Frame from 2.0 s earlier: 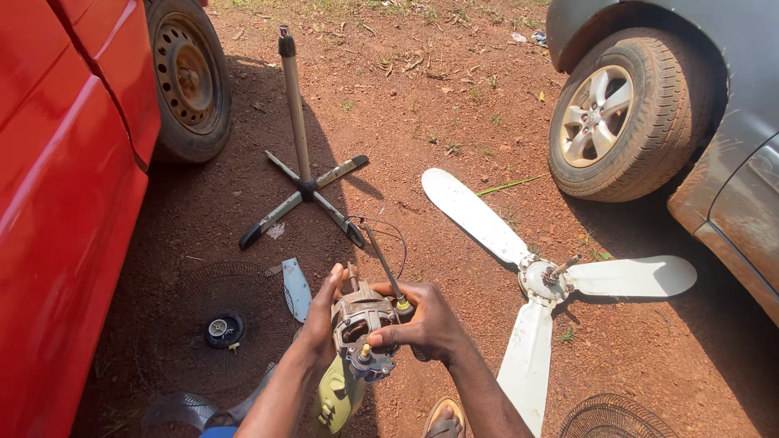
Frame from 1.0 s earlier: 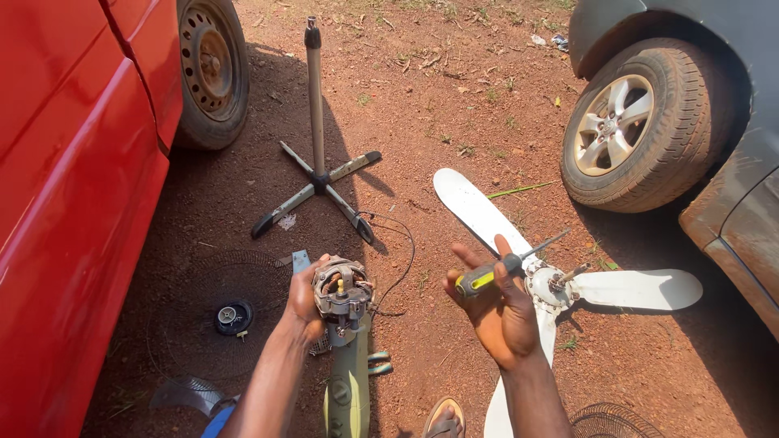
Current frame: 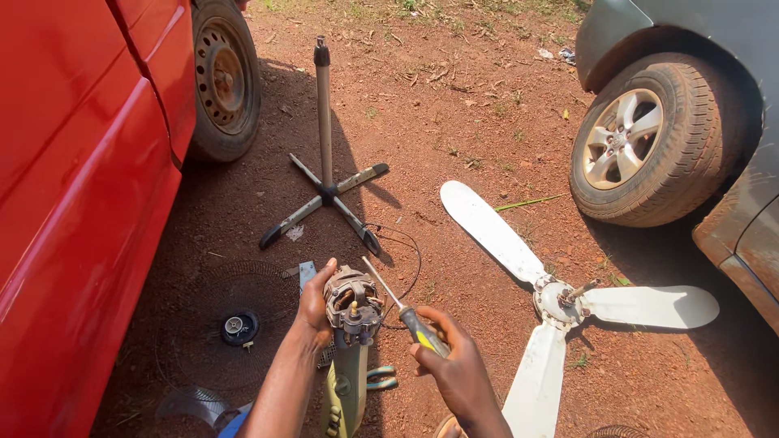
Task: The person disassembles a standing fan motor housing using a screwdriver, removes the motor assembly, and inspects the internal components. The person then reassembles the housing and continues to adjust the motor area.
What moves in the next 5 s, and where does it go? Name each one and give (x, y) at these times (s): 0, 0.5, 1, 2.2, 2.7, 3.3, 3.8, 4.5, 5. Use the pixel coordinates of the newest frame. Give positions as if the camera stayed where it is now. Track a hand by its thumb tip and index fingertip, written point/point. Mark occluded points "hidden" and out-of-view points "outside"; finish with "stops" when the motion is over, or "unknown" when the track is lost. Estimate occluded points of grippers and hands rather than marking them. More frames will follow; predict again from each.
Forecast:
fan motor with olive-green neck housing: (353, 319) (333, 305) (330, 291) (329, 296) (327, 300) (325, 301) (326, 299) (329, 290) (329, 298)
gray and yellow screwdriver: (408, 316) (415, 322) (405, 325) (412, 335) (411, 329) (395, 329) (396, 329) (395, 323) (399, 319)
left hand: (335, 260)/(362, 275) (291, 253)/(322, 253) (282, 244)/(315, 240) (298, 250)/(311, 249) (295, 248)/(318, 249) (286, 247)/(316, 253) (288, 248)/(318, 255) (287, 248)/(318, 252) (289, 249)/(324, 255)
right hand: (417, 344)/(422, 319) (430, 354)/(440, 326) (419, 355)/(429, 329) (421, 374)/(425, 330) (443, 355)/(461, 334) (410, 365)/(431, 342) (424, 361)/(441, 341) (413, 355)/(438, 330) (432, 341)/(435, 330)

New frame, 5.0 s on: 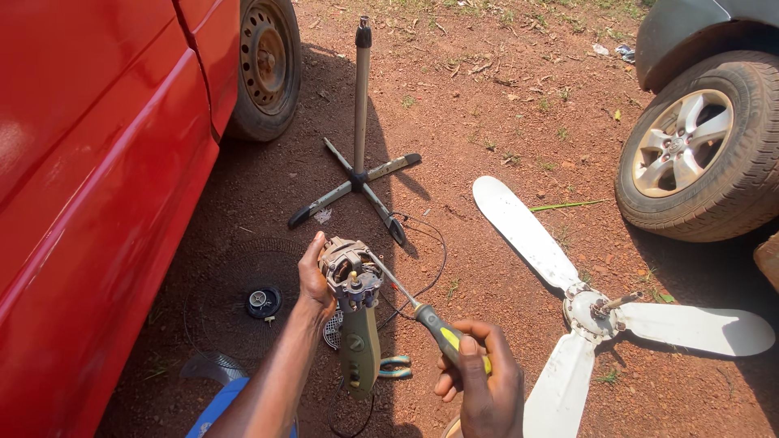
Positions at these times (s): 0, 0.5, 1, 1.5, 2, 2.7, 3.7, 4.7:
fan motor with olive-green neck housing: (354, 286) (352, 283) (345, 277) (334, 275) (338, 273) (340, 278) (343, 280) (347, 278)
gray and yellow screwdriver: (424, 313) (430, 308) (409, 298) (400, 299) (411, 294) (420, 299) (418, 308) (424, 303)
left hand: (319, 234)/(352, 242) (317, 234)/(351, 243) (298, 231)/(346, 238) (285, 228)/(327, 230) (291, 227)/(324, 230) (292, 226)/(331, 230) (297, 229)/(330, 233) (305, 229)/(336, 236)
right hand: (456, 338)/(460, 327) (463, 334)/(478, 318) (428, 340)/(450, 314) (424, 330)/(454, 297) (441, 338)/(455, 311) (448, 328)/(460, 309) (448, 329)/(462, 310) (457, 327)/(467, 311)

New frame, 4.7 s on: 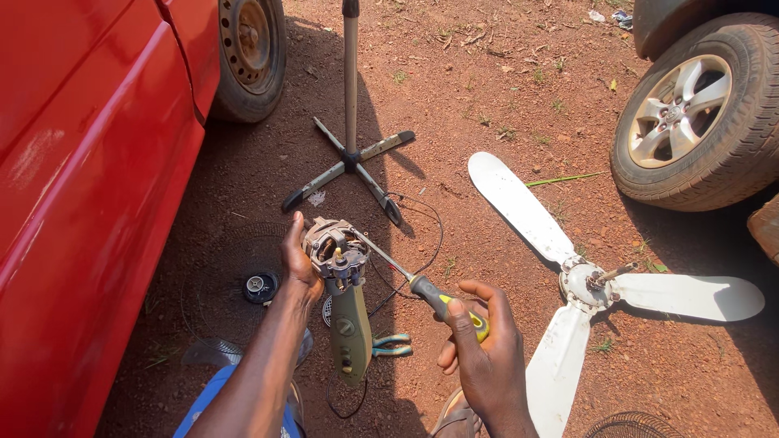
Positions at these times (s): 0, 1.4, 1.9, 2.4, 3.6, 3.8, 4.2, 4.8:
gray and yellow screwdriver: (417, 283) (417, 286) (442, 282) (398, 301) (398, 300) (401, 300) (410, 307) (411, 316)
left hand: (294, 215)/(327, 221) (287, 215)/(323, 218) (289, 215)/(322, 218) (288, 213)/(328, 218) (294, 212)/(317, 220) (294, 212)/(314, 223) (308, 220)/(317, 228) (319, 222)/(321, 234)
right hand: (451, 306)/(461, 289) (434, 317)/(462, 276) (486, 309)/(475, 292) (426, 332)/(430, 311) (425, 325)/(426, 312) (419, 330)/(430, 310) (429, 331)/(429, 307) (423, 332)/(423, 318)

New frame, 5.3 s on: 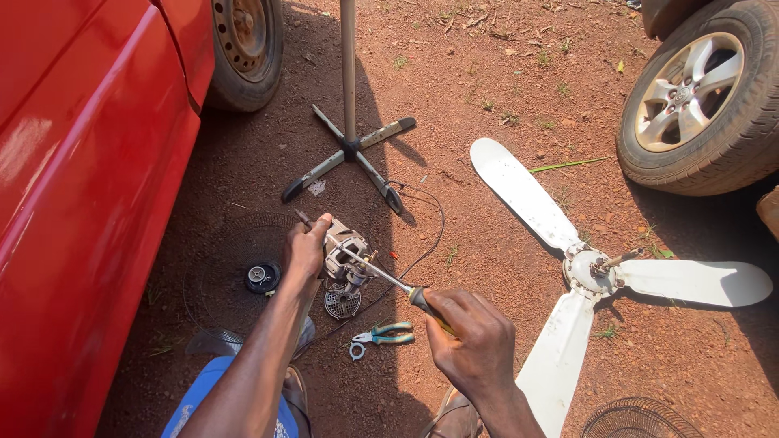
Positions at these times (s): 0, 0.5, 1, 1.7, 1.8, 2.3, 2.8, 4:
fan motor with olive-green neck housing: (343, 258) (349, 262) (348, 253) (340, 247) (336, 248) (337, 247) (337, 247) (379, 279)
gray and yellow screwdriver: (415, 296) (421, 300) (431, 285) (413, 290) (408, 287) (386, 286) (393, 285) (442, 283)
left hand: (325, 217)/(326, 230) (340, 218)/(333, 234) (321, 207)/(326, 222) (283, 202)/(320, 208) (276, 205)/(318, 206) (269, 206)/(320, 209) (273, 203)/(329, 207) (340, 217)/(377, 227)
right hand: (429, 318)/(428, 299) (433, 307)/(429, 296) (474, 277)/(470, 268) (448, 299)/(444, 286) (435, 310)/(440, 288) (403, 324)/(429, 287) (414, 323)/(429, 292) (413, 271)/(411, 268)

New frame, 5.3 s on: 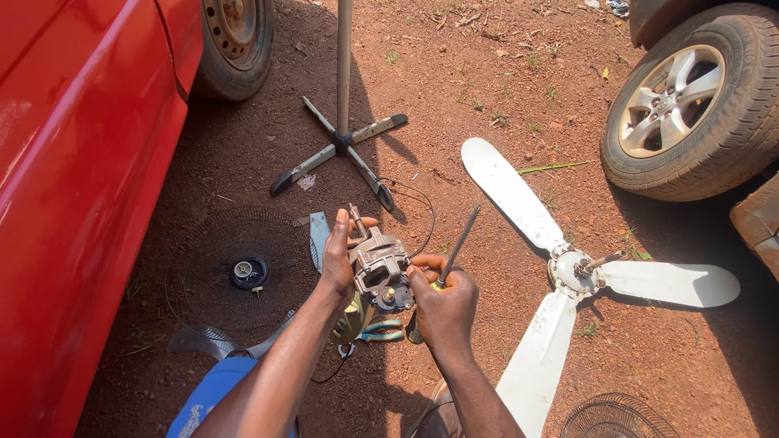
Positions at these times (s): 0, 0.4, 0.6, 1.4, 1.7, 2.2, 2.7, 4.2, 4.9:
fan motor with olive-green neck housing: (377, 276) (378, 277) (376, 274) (377, 275) (375, 275) (372, 269) (367, 265) (336, 242) (277, 272)
gray and yellow screwdriver: (441, 282) (441, 282) (439, 281) (437, 277) (438, 276) (435, 276) (433, 266) (419, 277) (369, 320)
long thin motor screw: (409, 266) (408, 264) (405, 262) (406, 263) (405, 263) (401, 259) (398, 255) (377, 249) hidden
left hand: (340, 214)/(373, 223) (341, 213)/(374, 223) (337, 213)/(371, 222) (339, 213)/(371, 222) (338, 212)/(370, 220) (333, 210)/(368, 219) (334, 208)/(365, 215) (274, 188)/(313, 189) (217, 212)/(257, 222)
right hand: (415, 272)/(414, 266) (411, 269)/(413, 267) (409, 270)/(412, 271) (407, 269)/(411, 270) (404, 269)/(410, 273) (402, 264)/(404, 266) (396, 259)/(403, 256) (390, 255)/(389, 251) (359, 283)/(354, 290)

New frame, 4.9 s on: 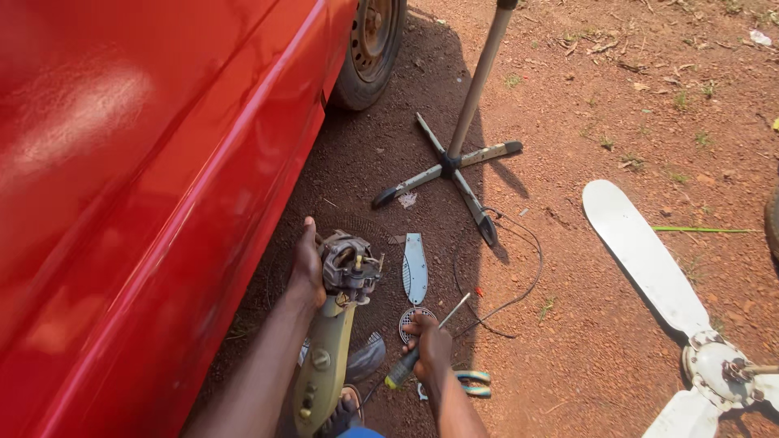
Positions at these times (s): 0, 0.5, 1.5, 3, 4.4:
fan motor with olive-green neck housing: (346, 281) (341, 345) (373, 328) (409, 273) (395, 256)
gray and yellow screwdriver: (421, 344) (409, 325) (455, 363) (450, 378) (450, 367)
left hand: (303, 214)/(335, 227) (301, 283)/(323, 303) (328, 251)/(365, 266) (375, 205)/(412, 227) (343, 203)/(389, 210)
right hand: (417, 305)/(410, 310) (409, 294)/(404, 299) (445, 374)/(448, 341) (449, 412)/(463, 367) (455, 398)/(464, 373)

